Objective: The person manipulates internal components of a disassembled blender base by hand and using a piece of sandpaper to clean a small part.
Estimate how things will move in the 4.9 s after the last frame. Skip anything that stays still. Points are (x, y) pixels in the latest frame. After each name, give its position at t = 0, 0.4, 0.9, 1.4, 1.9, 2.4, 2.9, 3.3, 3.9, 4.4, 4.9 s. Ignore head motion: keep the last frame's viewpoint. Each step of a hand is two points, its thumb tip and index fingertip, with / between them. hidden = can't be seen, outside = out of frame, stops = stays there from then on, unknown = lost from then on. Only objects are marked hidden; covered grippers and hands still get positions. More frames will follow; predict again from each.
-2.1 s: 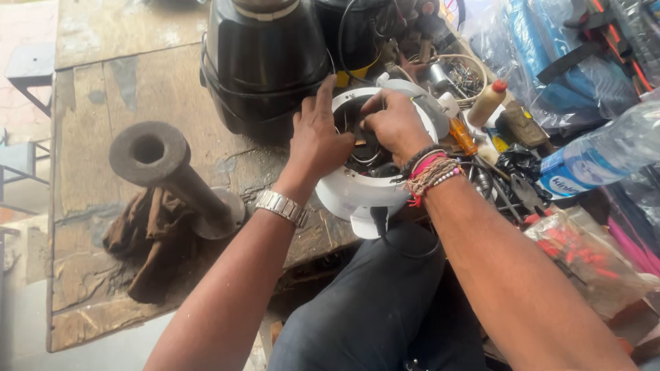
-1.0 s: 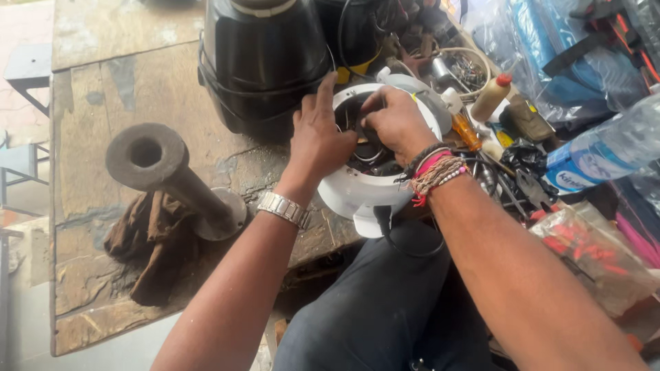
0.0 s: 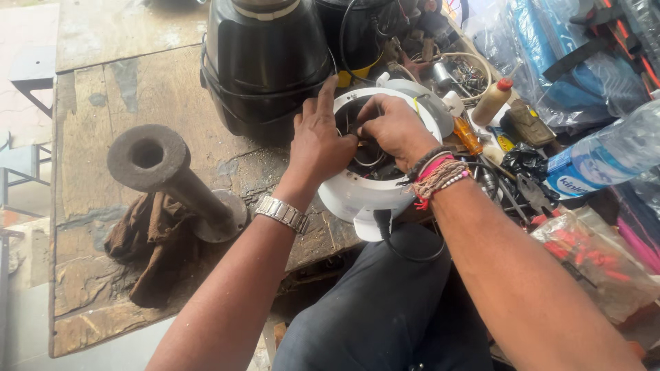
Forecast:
right hand: (361, 128)/(356, 119) (363, 130)/(359, 122) (372, 123)/(370, 114) (369, 126)/(364, 119) (365, 131)/(360, 122) (370, 125)/(371, 113) (367, 130)/(364, 120) (369, 127)/(367, 116) (371, 125)/(371, 115) (367, 130)/(364, 122) (366, 128)/(365, 121)

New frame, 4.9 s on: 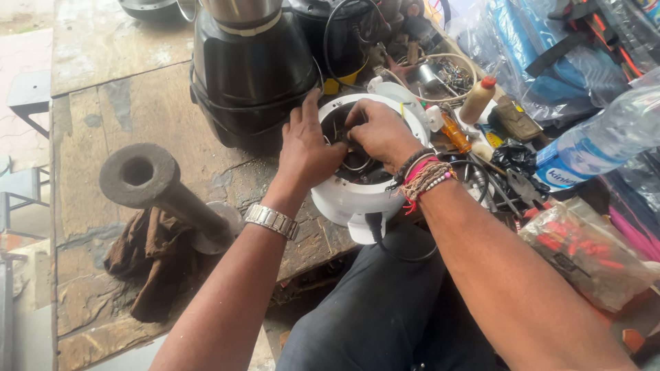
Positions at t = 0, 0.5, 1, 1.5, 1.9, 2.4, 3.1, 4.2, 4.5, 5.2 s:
piece of sandpaper, black with tan back: (354, 145) (354, 143) (355, 140) (354, 146) (353, 139) (354, 139) (356, 137) (377, 108) stops
left hand: (344, 145)/(314, 85) (342, 145)/(311, 84) (338, 150)/(312, 90) (340, 147)/(312, 90) (342, 149)/(311, 89) (339, 148)/(311, 90) (336, 149)/(312, 90) (330, 123)/(318, 93) (344, 111)/(339, 140) (350, 119)/(347, 142)
right hand: (351, 133)/(349, 126) (352, 131)/(347, 120) (358, 129)/(356, 116) (353, 138)/(348, 131) (352, 126)/(351, 118) (350, 128)/(354, 114) (356, 118)/(363, 104) (390, 82)/(394, 83) (394, 84)/(401, 82) (388, 82)/(396, 82)

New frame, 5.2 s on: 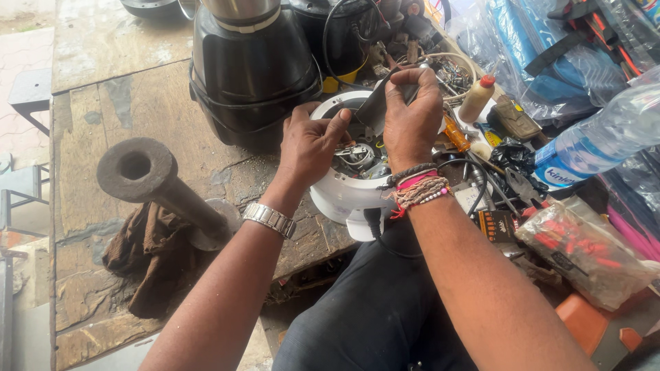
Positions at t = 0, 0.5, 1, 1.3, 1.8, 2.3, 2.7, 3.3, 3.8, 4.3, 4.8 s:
piece of sandpaper, black with tan back: (376, 105) (376, 104) (386, 102) (384, 102) (384, 102) (371, 93) (345, 100) (347, 100) (358, 104) (366, 114) (362, 113)
left hand: (349, 117)/(347, 140) (345, 112)/(341, 133) (363, 112)/(352, 143) (355, 105)/(354, 141) (354, 107)/(353, 143) (348, 124)/(346, 120) (318, 88)/(330, 91) (327, 103)/(329, 104) (329, 114)/(325, 114) (343, 108)/(336, 139) (341, 106)/(337, 134)
right hand: (388, 80)/(396, 79) (388, 80)/(395, 79) (404, 77)/(411, 76) (399, 78)/(406, 78) (397, 77)/(405, 77) (367, 89)/(372, 79) (330, 127)/(328, 105) (335, 122)/(342, 98) (354, 119)/(368, 95) (363, 132)/(377, 106) (356, 130)/(363, 112)

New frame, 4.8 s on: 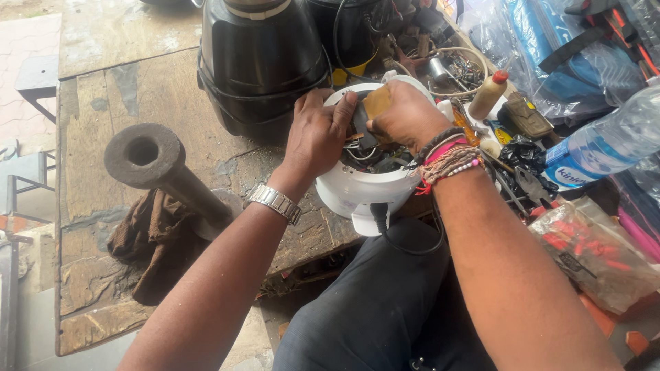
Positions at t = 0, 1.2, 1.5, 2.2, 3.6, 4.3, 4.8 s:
piece of sandpaper, black with tan back: (372, 107) (368, 110) (371, 106) (368, 108) (368, 109) (379, 137) (367, 137)
left hand: (353, 98)/(347, 128) (350, 140)/(342, 108) (356, 136)/(342, 105) (353, 134)/(340, 103) stops
right hand: (367, 124)/(374, 105) (355, 127)/(365, 114) (356, 123)/(359, 116) (358, 121)/(361, 108) (360, 121)/(371, 107) (359, 120)/(366, 102) (363, 111)/(366, 101)

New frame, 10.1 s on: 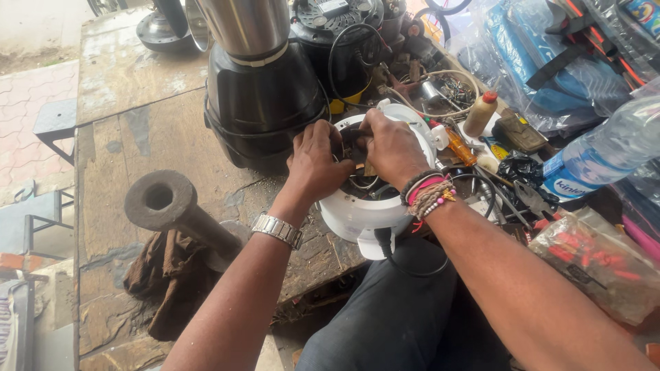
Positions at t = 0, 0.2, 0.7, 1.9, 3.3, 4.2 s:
piece of sandpaper, black with tan back: (362, 159) (361, 163) (361, 167) (367, 173) stops
right hand: (367, 137)/(368, 128) (362, 142)/(358, 133) (357, 147)/(358, 137) (352, 149)/(355, 146) (354, 151)/(352, 145) (356, 146)/(354, 141)

